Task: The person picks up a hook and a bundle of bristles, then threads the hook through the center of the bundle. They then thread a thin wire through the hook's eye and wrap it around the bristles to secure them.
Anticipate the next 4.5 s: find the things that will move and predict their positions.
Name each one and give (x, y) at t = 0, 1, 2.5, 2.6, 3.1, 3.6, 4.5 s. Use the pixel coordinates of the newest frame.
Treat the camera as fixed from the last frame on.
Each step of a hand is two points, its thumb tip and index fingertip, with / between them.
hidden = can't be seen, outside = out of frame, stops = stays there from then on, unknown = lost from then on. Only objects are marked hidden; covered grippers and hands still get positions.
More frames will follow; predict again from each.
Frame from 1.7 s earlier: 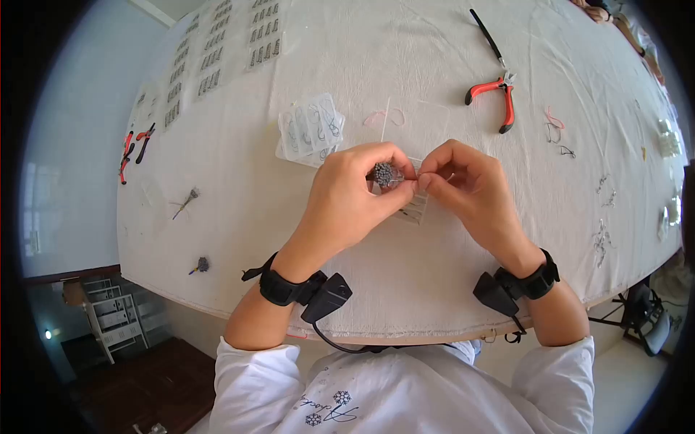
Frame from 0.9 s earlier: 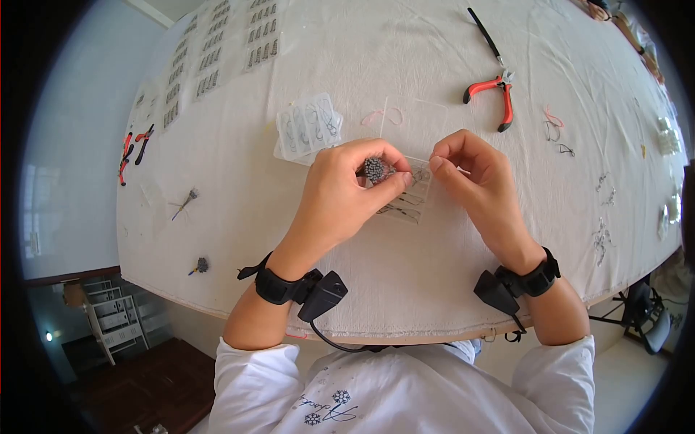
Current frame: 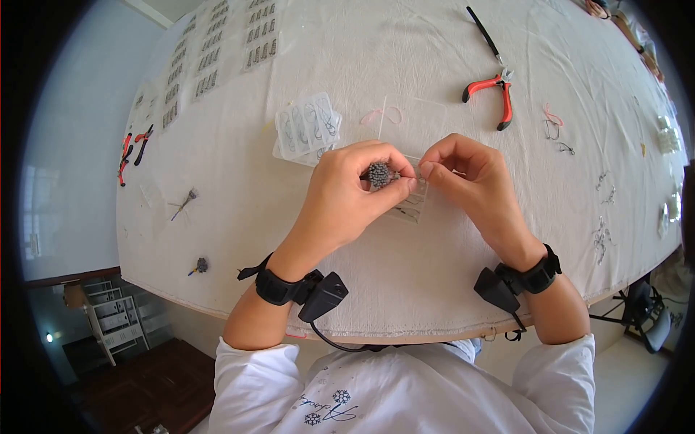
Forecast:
bundle of dark metal fishing hooks: (378, 174) (362, 160) (377, 169) (371, 166) (355, 157) (342, 153) (345, 163)
single metal fishing hook: (417, 178) (421, 179) (421, 175) (425, 172) (420, 175) (419, 179) (411, 198)
left hand: (404, 182)/(398, 180) (395, 166)/(389, 170) (415, 178)/(410, 173) (412, 173)/(409, 168) (401, 162)/(397, 166) (392, 151)/(395, 151) (401, 157)/(398, 155)
right hand: (428, 167)/(428, 170) (434, 178)/(437, 179) (435, 181)/(442, 174) (436, 178)/(442, 173) (434, 181)/(440, 177) (432, 186)/(438, 181) (424, 198)/(427, 196)

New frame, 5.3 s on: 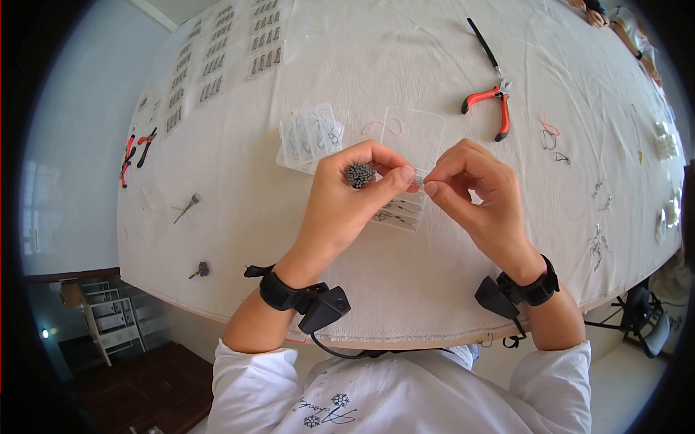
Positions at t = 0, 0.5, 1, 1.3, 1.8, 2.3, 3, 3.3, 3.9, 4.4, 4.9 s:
bundle of dark metal fishing hooks: (359, 174) (361, 179) (366, 178) (355, 174) (366, 181) (345, 168) (366, 182) (359, 176) (363, 181) stops
left hand: (411, 171)/(408, 173) (418, 173)/(411, 180) (420, 173)/(415, 179) (409, 164)/(409, 166) (420, 178)/(417, 174) (394, 154)/(394, 158) (421, 184)/(413, 185) (415, 177)/(405, 178) (417, 181)/(407, 183) (423, 190)/(416, 188) (417, 188)/(407, 190)
right hand: (430, 186)/(437, 186) (441, 178)/(447, 179) (432, 190)/(437, 189) (438, 189)/(446, 187) (435, 193)/(440, 190) (433, 189)/(436, 189) (428, 189)/(429, 193) (428, 186)/(427, 190) (427, 189)/(428, 193) (429, 195)/(431, 199) (431, 199)/(432, 202)

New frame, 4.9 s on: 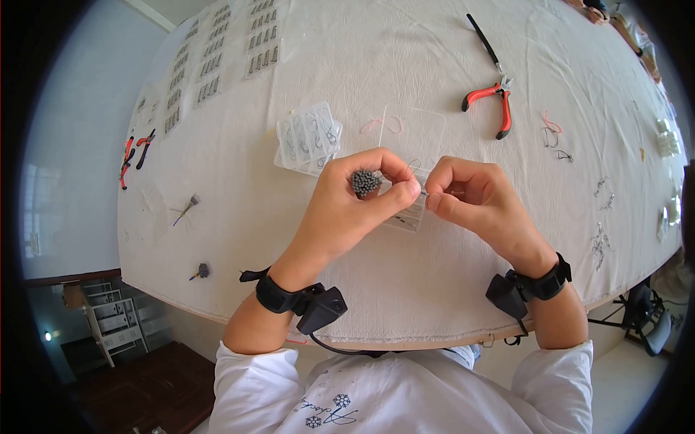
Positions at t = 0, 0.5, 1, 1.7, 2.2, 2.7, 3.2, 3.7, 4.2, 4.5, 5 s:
bundle of dark metal fishing hooks: (365, 182) (368, 186) (372, 184) (371, 184) (377, 188) (392, 205) (388, 201) (394, 206) (377, 195) (391, 207) (388, 199)
left hand: (417, 189)/(407, 191) (418, 190)/(408, 194) (424, 193)/(417, 182) (425, 184)/(419, 184) (413, 184)/(406, 180) (413, 201)/(411, 188) (417, 203)/(411, 192) (417, 210)/(415, 201) (418, 201)/(407, 195) (413, 200)/(407, 191) (426, 209)/(421, 192)
right hand: (431, 200)/(432, 203) (430, 201)/(435, 201) (435, 186)/(442, 189) (433, 190)/(440, 190) (433, 186)/(437, 182) (431, 189)/(432, 188) (435, 185)/(432, 186) (441, 180)/(451, 170) (427, 193)/(432, 190) (424, 191)/(435, 194) (432, 186)/(439, 196)

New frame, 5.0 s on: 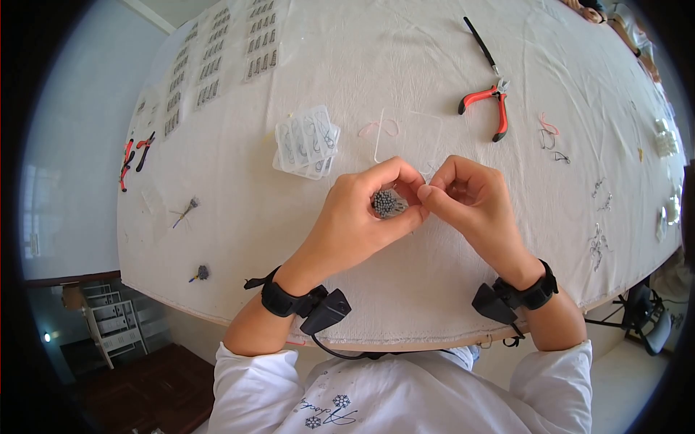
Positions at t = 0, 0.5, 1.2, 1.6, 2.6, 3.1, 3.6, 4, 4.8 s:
bundle of dark metal fishing hooks: (384, 202) (374, 192) (366, 188) (364, 186) (368, 189) stops
left hand: (422, 211)/(417, 194) (421, 207)/(419, 191) (412, 197)/(410, 198) (409, 193)/(406, 192) (420, 194)/(419, 196) stops
right hand: (428, 189)/(435, 198) (432, 186)/(437, 198) (431, 185)/(426, 181) (427, 188)/(423, 183) (429, 188)/(426, 187) (431, 183)/(427, 186) stops

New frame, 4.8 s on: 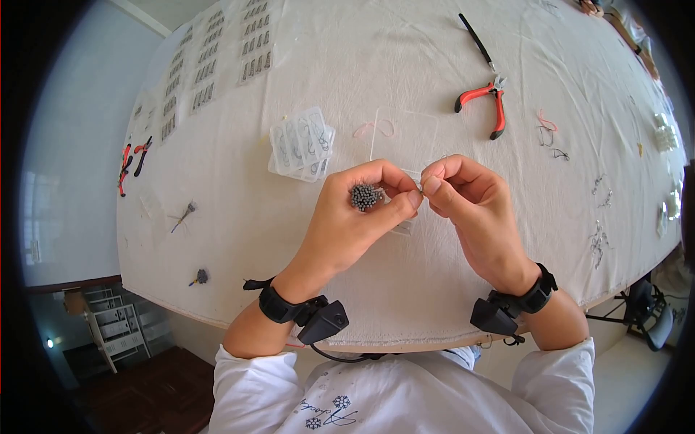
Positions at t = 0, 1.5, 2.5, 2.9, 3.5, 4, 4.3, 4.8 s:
single metal fishing hook: (420, 191) (422, 190) (421, 193) (420, 193) (423, 190) (425, 192) (409, 221) (406, 225)

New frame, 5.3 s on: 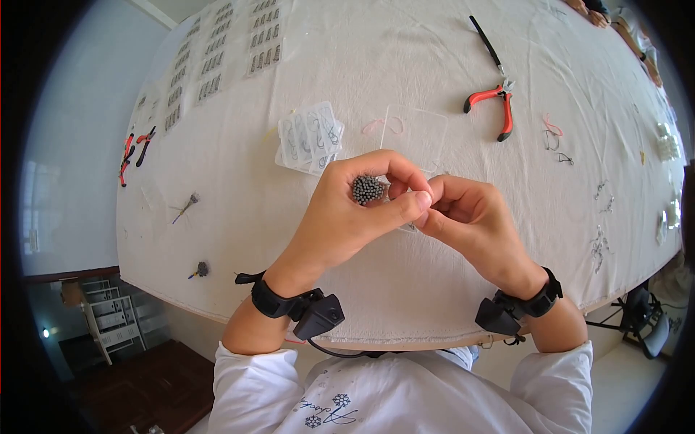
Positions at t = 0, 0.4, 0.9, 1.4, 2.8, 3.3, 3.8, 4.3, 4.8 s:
bundle of dark metal fishing hooks: (366, 189) (360, 184) (374, 192) (376, 196) (405, 184) (408, 185) (402, 173) (409, 174) (406, 180)
single metal fishing hook: (415, 224) (422, 202) (432, 191) (434, 191) (428, 184) (429, 188) (435, 183) stops
left hand: (423, 197)/(418, 195) (415, 182)/(409, 180) (430, 198)/(426, 198) (436, 201)/(423, 207) (417, 201)/(439, 160) (418, 200)/(438, 159) (421, 188)/(427, 155) (420, 189)/(417, 156) (425, 191)/(419, 183)
right hand: (416, 209)/(412, 212) (429, 196)/(424, 197) (440, 185)/(434, 186) (442, 184)/(435, 188) (437, 185)/(438, 182) (438, 185)/(440, 182) (442, 182)/(443, 178) stops

